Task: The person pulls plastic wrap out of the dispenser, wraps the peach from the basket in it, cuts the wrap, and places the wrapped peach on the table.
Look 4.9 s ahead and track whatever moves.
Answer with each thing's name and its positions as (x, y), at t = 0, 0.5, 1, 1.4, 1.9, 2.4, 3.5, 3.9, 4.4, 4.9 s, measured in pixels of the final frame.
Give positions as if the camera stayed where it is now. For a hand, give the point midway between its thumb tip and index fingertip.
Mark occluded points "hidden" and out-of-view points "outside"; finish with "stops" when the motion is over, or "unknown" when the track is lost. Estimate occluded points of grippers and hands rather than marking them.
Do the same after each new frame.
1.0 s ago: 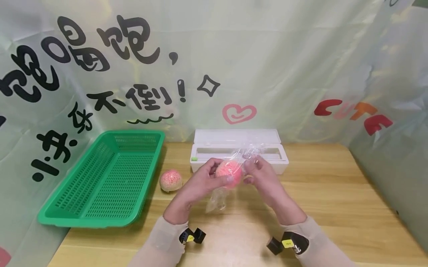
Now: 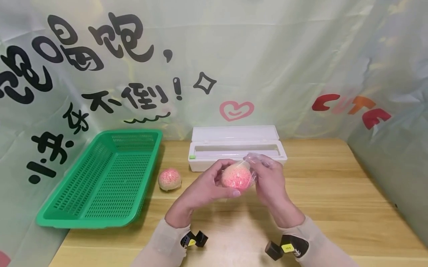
pink and yellow peach: (237, 178) (233, 178) (237, 187) (235, 189) (237, 176) (235, 175) (232, 182) (229, 178) (226, 182) (230, 181)
clear plastic wrap sheet: (243, 174) (243, 173) (244, 183) (242, 185) (241, 170) (238, 166) (233, 174) (230, 173) (228, 177) (230, 174)
left hand: (242, 178) (239, 179) (242, 189) (237, 187) (233, 173) (242, 179) (233, 169) (230, 165) stops
right hand: (251, 159) (257, 156) (248, 165) (237, 169) (243, 166) (236, 167) (238, 165) (235, 164) (236, 174) (238, 168)

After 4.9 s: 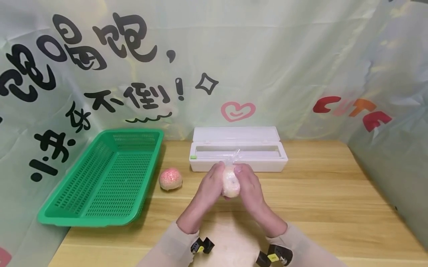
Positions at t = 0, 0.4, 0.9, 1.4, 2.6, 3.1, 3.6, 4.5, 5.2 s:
pink and yellow peach: (231, 182) (233, 176) (227, 167) (225, 163) (217, 164) (213, 161) (214, 161) (225, 179) (232, 174)
clear plastic wrap sheet: (231, 174) (233, 170) (230, 161) (234, 159) (236, 161) (233, 160) (235, 159) (242, 172) (245, 163)
left hand: (230, 167) (238, 169) (230, 159) (225, 158) (223, 164) (218, 161) (218, 160) (232, 175) (238, 170)
right hand: (239, 169) (243, 165) (240, 163) (242, 164) (263, 157) (263, 158) (262, 151) (265, 154) (244, 162)

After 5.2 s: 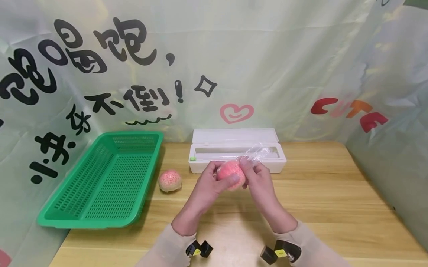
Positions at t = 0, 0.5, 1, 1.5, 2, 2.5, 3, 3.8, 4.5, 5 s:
pink and yellow peach: (231, 175) (233, 178) (235, 178) (234, 178) (225, 173) (236, 191) (238, 187) (239, 179) (233, 185) (232, 183)
clear plastic wrap sheet: (243, 164) (241, 171) (242, 174) (242, 175) (240, 168) (237, 187) (240, 184) (241, 179) (233, 185) (232, 183)
left hand: (237, 171) (239, 174) (243, 176) (237, 173) (229, 172) (236, 186) (235, 180) (237, 174) (234, 171) (230, 167)
right hand: (243, 163) (244, 162) (248, 164) (257, 159) (269, 155) (247, 165) (244, 169) (245, 164) (239, 170) (237, 167)

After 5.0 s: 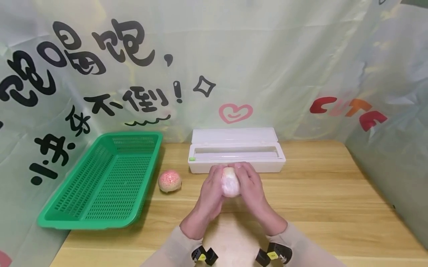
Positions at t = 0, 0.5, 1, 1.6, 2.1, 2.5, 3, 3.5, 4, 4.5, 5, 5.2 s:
pink and yellow peach: (231, 182) (231, 184) (228, 181) (225, 174) (232, 176) (229, 177) (222, 169) (221, 175) (223, 177) (227, 173) (232, 181) (230, 182)
clear plastic wrap sheet: (231, 182) (231, 184) (228, 181) (225, 174) (232, 176) (229, 177) (222, 169) (221, 175) (223, 177) (227, 173) (232, 181) (230, 182)
left hand: (229, 167) (232, 168) (227, 167) (224, 160) (230, 161) (233, 166) (223, 161) (219, 161) (223, 162) (221, 158) (230, 167) (230, 168)
right hand: (236, 167) (240, 171) (228, 172) (231, 170) (235, 166) (234, 167) (227, 170) (224, 178) (224, 180) (228, 176) (235, 171) (238, 170)

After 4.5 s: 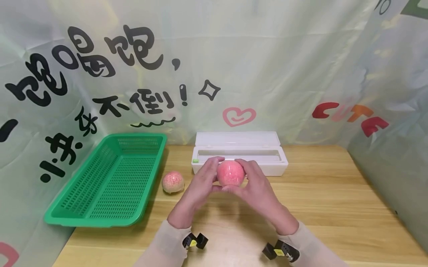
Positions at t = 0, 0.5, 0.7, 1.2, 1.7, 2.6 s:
pink and yellow peach: (230, 174) (235, 182) (234, 183) (236, 173) (232, 175) (223, 181)
clear plastic wrap sheet: (230, 174) (235, 182) (234, 183) (236, 173) (232, 175) (223, 181)
left hand: (224, 159) (233, 169) (234, 169) (236, 168) (234, 172) (224, 181)
right hand: (231, 177) (238, 172) (242, 171) (242, 164) (236, 174) (230, 183)

